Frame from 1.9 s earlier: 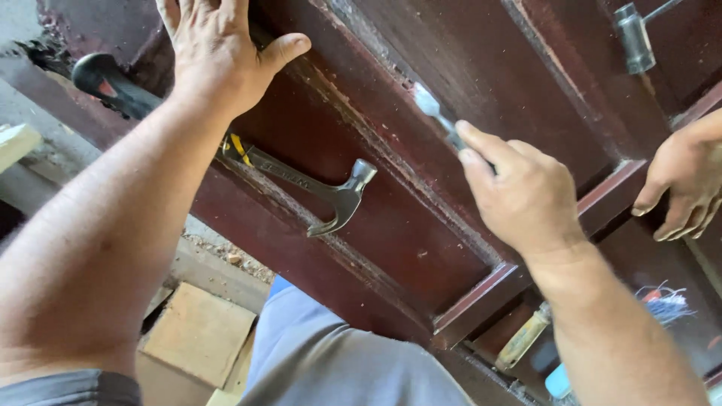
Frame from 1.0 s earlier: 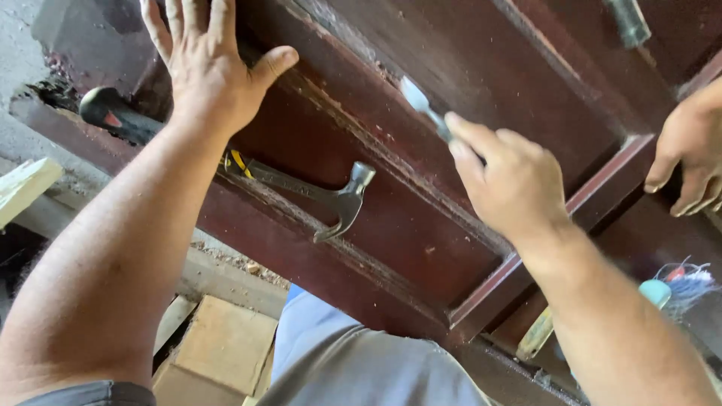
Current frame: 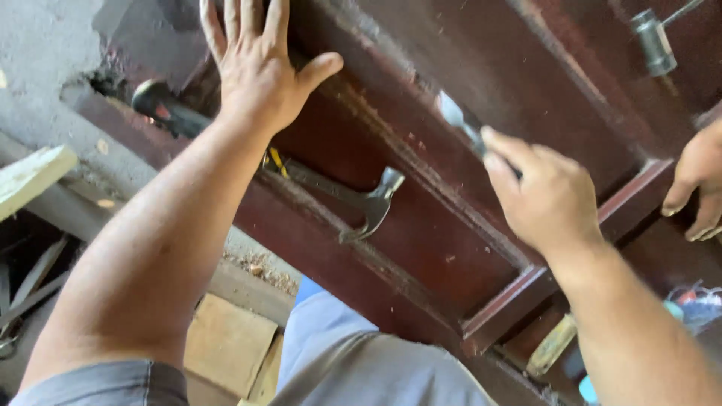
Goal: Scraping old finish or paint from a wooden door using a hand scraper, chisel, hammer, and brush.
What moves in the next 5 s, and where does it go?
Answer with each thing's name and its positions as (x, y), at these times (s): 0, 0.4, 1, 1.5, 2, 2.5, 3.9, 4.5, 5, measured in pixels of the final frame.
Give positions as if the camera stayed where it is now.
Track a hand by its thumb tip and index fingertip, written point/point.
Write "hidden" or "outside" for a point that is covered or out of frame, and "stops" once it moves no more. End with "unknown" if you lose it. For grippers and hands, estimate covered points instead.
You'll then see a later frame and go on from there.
black-handled chisel: (477, 143) (494, 167) (461, 358) (407, 389) outside (96, 372) outside outside outside
claw hammer: (282, 166) (282, 166) (282, 166) (282, 166) (282, 166) (282, 166) (357, 202) (370, 194) (370, 194)
left hand: (341, 57)/outside (337, 54)/outside (316, 60)/outside outside/(354, 389) outside (105, 393)/(110, 372) outside outside outside
right hand: (487, 158)/(480, 132) (507, 190)/(501, 160) (461, 388)/(480, 354) outside/(423, 375) outside (244, 356)/(254, 316) (232, 198)/(257, 162) outside outside

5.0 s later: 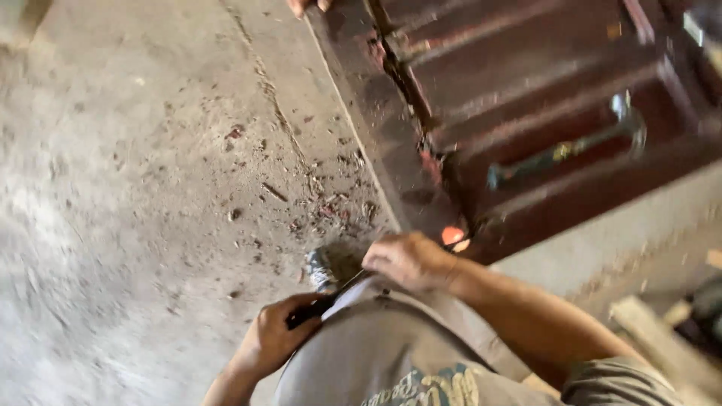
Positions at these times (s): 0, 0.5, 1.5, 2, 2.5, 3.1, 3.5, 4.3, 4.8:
black-handled chisel: (325, 303) (319, 228) (439, 99) (441, 107) (465, 97) (477, 91) (482, 88) (519, 72) (529, 68)
left hand: (319, 325)/(325, 299) (310, 245)/(318, 214) (428, 106)/(434, 103) (430, 110)/(435, 107) (457, 101)/(461, 97) (473, 94)/(475, 90) (475, 91)/(476, 88) (514, 74)/(515, 72) (524, 72)/(526, 69)
right hand: (367, 267)/(368, 268) (491, 203)/(484, 210) (608, 161)/(632, 152) (606, 160)/(634, 154) (605, 162)/(633, 153) (604, 162)/(634, 155) (603, 160)/(633, 153) stops

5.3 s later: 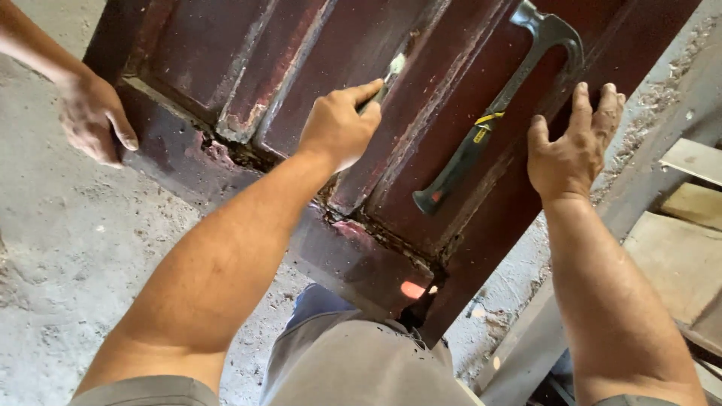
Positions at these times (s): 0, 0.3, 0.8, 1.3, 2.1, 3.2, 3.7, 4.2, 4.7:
black-handled chisel: (380, 94) (356, 135) (302, 250) (357, 347) (544, 325) (463, 150) (365, 135) (381, 85) (387, 74)
left hand: (374, 107)/(379, 87) (348, 153)/(353, 131) (299, 296)/(305, 256) (341, 382)/(350, 349) (540, 362)/(524, 331) (473, 173)/(459, 148) (370, 153)/(362, 132) (388, 98)/(384, 78) (392, 82)/(390, 68)
right hand: (540, 117)/(582, 83) (546, 116)/(586, 85) (511, 291)/(520, 275) unknown

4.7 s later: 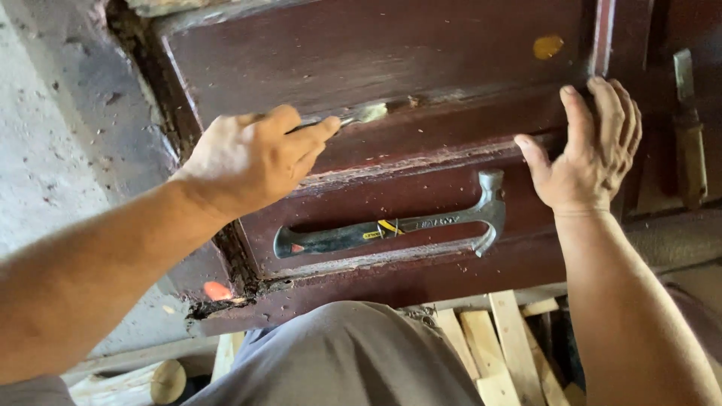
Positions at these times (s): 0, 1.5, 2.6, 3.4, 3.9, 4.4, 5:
black-handled chisel: (327, 123) (337, 124) (404, 107) (401, 108) (443, 102) (220, 163) (397, 316)
left hand: (323, 136)/(337, 119) (327, 144)/(336, 124) (389, 129)/(403, 104) (384, 130)/(399, 106) (429, 122)/(444, 95) (216, 182)/(226, 152) (386, 350)/(379, 308)
right hand: (521, 133)/(567, 90) (522, 130)/(573, 93) (523, 131)/(576, 96) (517, 129)/(570, 96) (520, 129)/(571, 95) (525, 134)/(576, 98) (535, 190)/(554, 164)

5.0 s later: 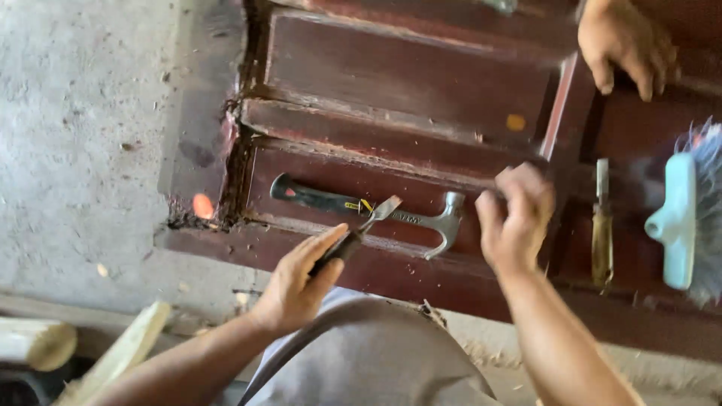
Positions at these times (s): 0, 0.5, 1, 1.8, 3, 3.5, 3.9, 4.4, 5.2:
black-handled chisel: (355, 236) (407, 197) (508, 149) (452, 128) (412, 115) (389, 117) (347, 109) (343, 111) (321, 105)
left hand: (337, 259)/(344, 225) (377, 247)/(380, 211) (246, 160)/(216, 149) (260, 157)/(229, 141) (259, 156)/(226, 140) stops
right hand: (483, 190)/(499, 172) (396, 223)/(397, 203) (521, 162)/(512, 142) (465, 130)/(455, 119) (424, 118)/(417, 107) (396, 117)/(389, 106) (355, 110)/(350, 99) (347, 111)/(346, 101) (328, 106)/(327, 98)

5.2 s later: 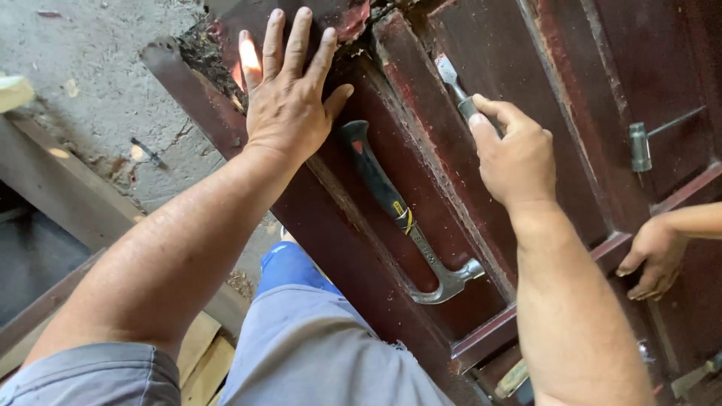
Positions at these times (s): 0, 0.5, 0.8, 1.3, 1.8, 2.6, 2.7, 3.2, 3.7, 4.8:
black-handled chisel: (467, 107) (454, 81) (504, 183) (530, 213) (524, 200) (505, 168) (509, 167) (513, 191) (541, 241) (534, 237)
left hand: (351, 86)/(331, 29) (350, 87)/(329, 28) (349, 87)/(329, 28) (355, 85)/(338, 30) (352, 83)/(338, 29) (350, 82)/(338, 28) (349, 83)/(339, 28) (349, 82)/(337, 29) (345, 79)/(335, 24) (336, 77)/(337, 33)
right hand: (479, 119)/(473, 105) (467, 98)/(463, 80) (514, 194)/(512, 176) (540, 224)/(534, 207) (533, 212)/(529, 195) (513, 182)/(510, 164) (514, 186)/(514, 167) (518, 208)/(521, 186) (554, 261)/(561, 246) (532, 255)/(542, 236)

